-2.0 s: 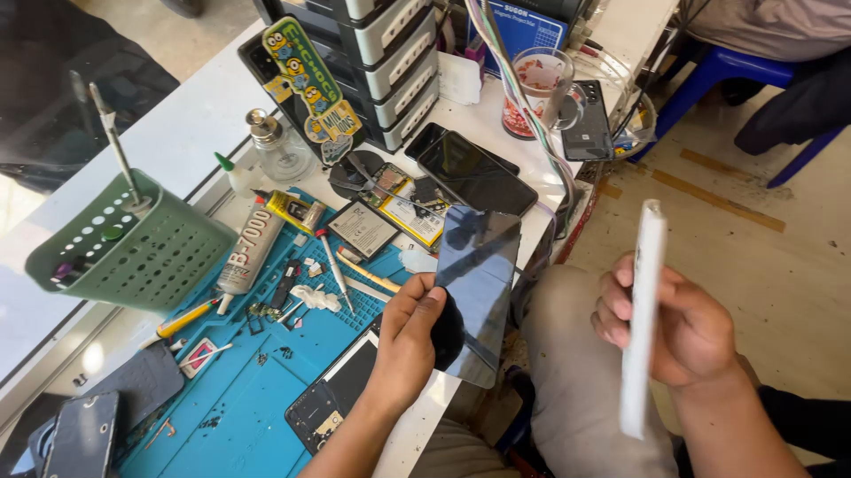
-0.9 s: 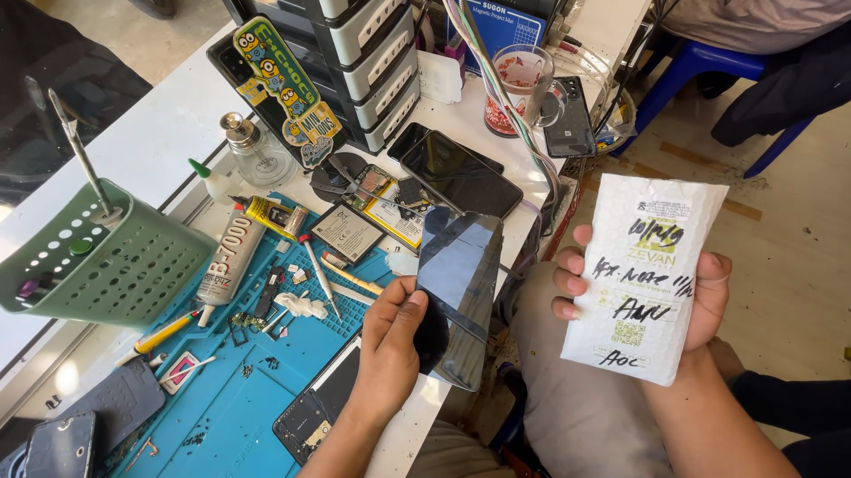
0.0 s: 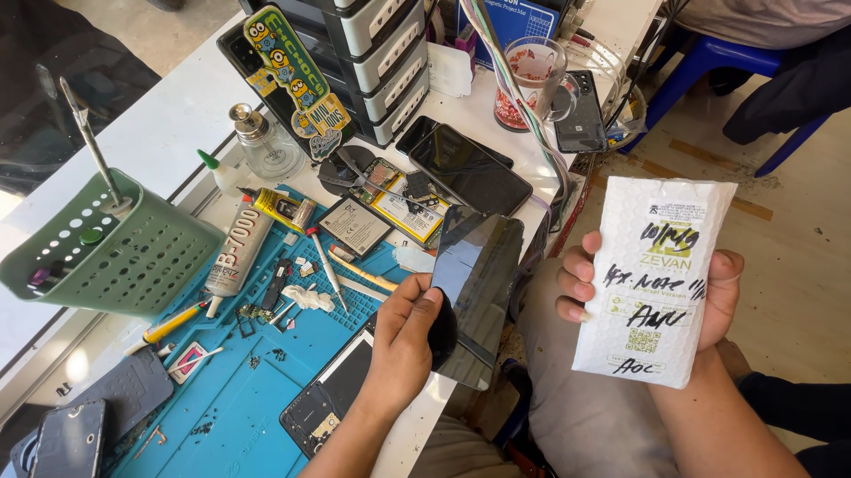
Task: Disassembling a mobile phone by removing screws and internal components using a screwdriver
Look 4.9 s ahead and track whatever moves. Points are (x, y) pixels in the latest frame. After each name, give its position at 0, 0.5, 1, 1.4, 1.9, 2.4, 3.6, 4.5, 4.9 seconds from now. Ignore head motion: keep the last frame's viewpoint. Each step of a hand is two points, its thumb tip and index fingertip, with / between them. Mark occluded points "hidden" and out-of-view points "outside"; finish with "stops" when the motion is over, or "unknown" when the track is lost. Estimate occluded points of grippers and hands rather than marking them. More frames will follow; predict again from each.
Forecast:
white padded envelope with handwriting: (653, 281) (653, 283) (640, 287) (610, 285) (598, 287) (608, 296) (635, 326) (635, 368) (615, 361)
black phone screen panel: (476, 295) (478, 296) (485, 298) (482, 297) (486, 295) (476, 297) (488, 303) (494, 301) (494, 299)
left hand: (435, 289)/(450, 303) (435, 289)/(451, 304) (444, 291)/(453, 310) (443, 293)/(445, 319) (440, 292)/(444, 317) (436, 290)/(447, 261) (449, 312)/(478, 309) stops
right hand: (713, 263)/(594, 244) (714, 265)/(592, 247) (694, 266)/(579, 254) (659, 271)/(555, 250) (645, 275)/(541, 246) (646, 324)/(551, 252) (640, 378)/(588, 281) (632, 409)/(572, 311) (609, 398)/(571, 302)

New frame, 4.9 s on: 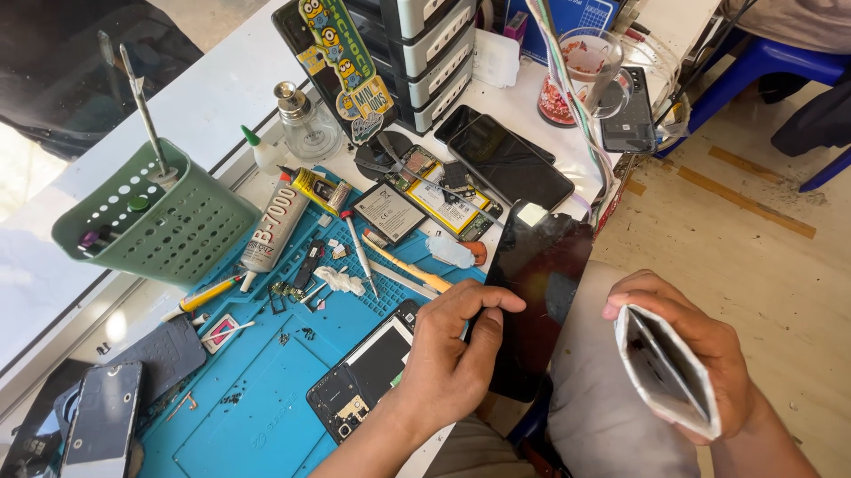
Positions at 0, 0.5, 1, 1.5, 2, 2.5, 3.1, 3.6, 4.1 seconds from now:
white padded envelope with handwriting: (665, 369) (669, 377) (658, 363) (647, 329) (625, 344) (588, 345) (574, 327) (502, 279) (507, 280)
black phone screen panel: (539, 295) (538, 296) (540, 297) (523, 300) (520, 278) (588, 255) (638, 280) (768, 260) hidden
left hand: (493, 308)/(522, 308) (492, 310)/(521, 307) (491, 310)/(522, 309) (489, 316)/(514, 302) (493, 304)/(512, 292) (577, 367)/(560, 341) (561, 344)/(566, 328) (509, 308)/(516, 280) (512, 304)/(522, 285)
right hand: (657, 406)/(619, 304) (659, 406)/(610, 317) (661, 405)/(597, 320) (684, 352)/(622, 267) (670, 352)/(579, 291) (617, 336)/(587, 299) (634, 327)/(606, 303) (781, 268)/(775, 254) (646, 222)/(640, 209)

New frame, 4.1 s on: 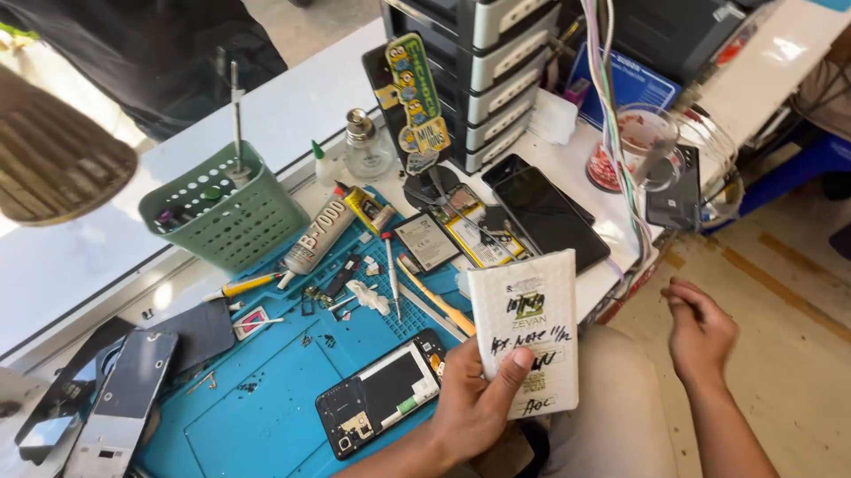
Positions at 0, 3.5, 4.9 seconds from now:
white padded envelope with handwriting: (527, 332) (19, 441) (19, 441)
opened black phone chassis: (383, 393) (399, 378) (378, 386)
left hand: (527, 355)/(540, 339) (407, 408)/(394, 358) (421, 420)/(397, 428)

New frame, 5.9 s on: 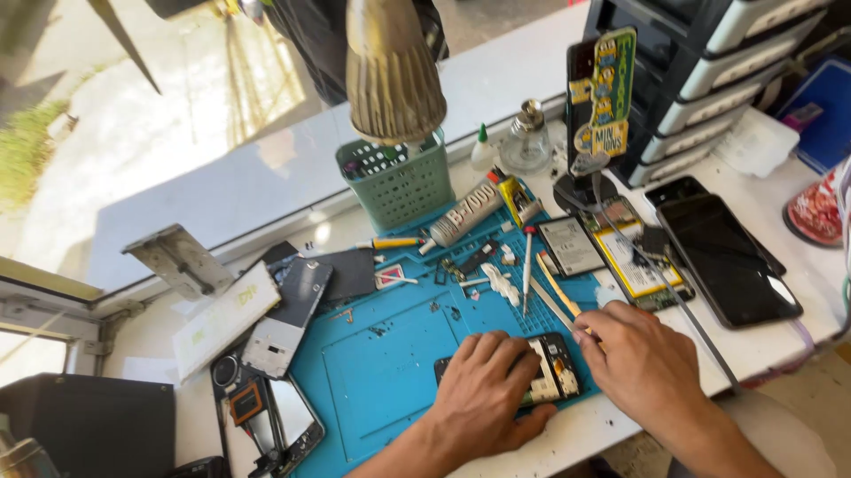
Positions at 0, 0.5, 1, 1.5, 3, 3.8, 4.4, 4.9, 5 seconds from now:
silver screwdriver with red cap: (527, 266) (529, 238) (523, 268) (516, 307) (605, 352) (622, 368) (622, 370) (619, 368) (615, 370)
left hand: (556, 408)/(536, 362) (567, 410)/(539, 402) (556, 414)/(535, 401) (532, 368)/(519, 366) (528, 370)/(528, 366) (454, 308)/(453, 302) (457, 309)/(459, 300) (548, 394)/(548, 381) (546, 395)/(543, 381)
right hand: (579, 334)/(575, 333) (518, 264)/(521, 264) (524, 269)/(535, 254) (512, 327)/(527, 299) (591, 354)/(634, 316) (614, 364)/(663, 329) (612, 370)/(664, 329) (613, 370)/(660, 328) (611, 371)/(655, 331)

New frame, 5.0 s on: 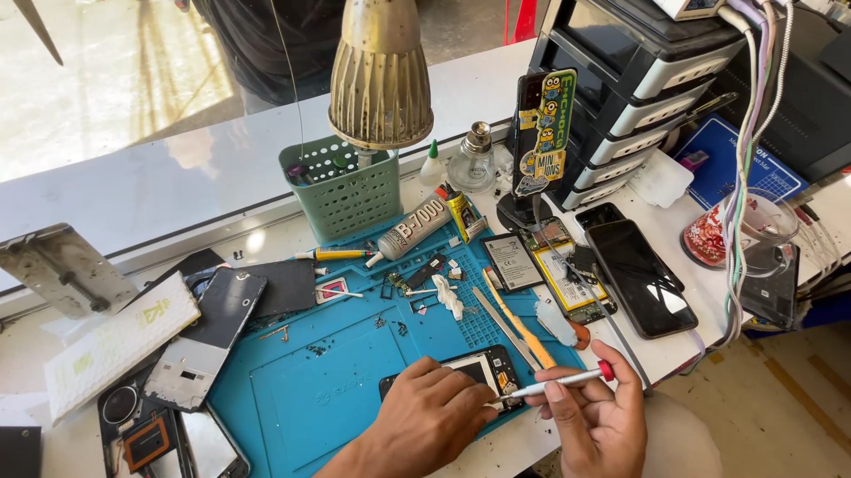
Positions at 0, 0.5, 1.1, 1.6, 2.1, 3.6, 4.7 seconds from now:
silver screwdriver with red cap: (558, 384) (552, 391) (557, 402) (546, 400) (537, 401) (555, 362) (526, 350)
left hand: (495, 411)/(492, 398) (488, 403)/(480, 392) (495, 420)/(484, 414) (501, 418)/(487, 415) (486, 411)/(465, 410) (496, 420)/(481, 369) (493, 420)/(478, 384)
right hand: (555, 384)/(591, 345) (558, 391)/(582, 366) (554, 398)/(576, 382) (543, 397)/(565, 367) (521, 409)/(553, 372) (543, 377)/(567, 322) (511, 357)/(527, 313)

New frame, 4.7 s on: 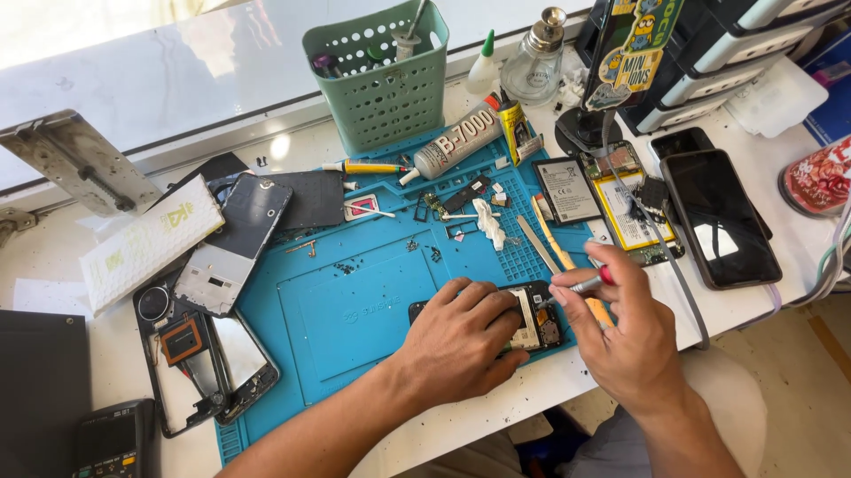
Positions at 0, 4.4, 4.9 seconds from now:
silver screwdriver with red cap: (578, 288) (544, 323) (558, 331)
left hand: (528, 356)/(516, 318) (552, 326)/(552, 298) (565, 328)/(564, 315)

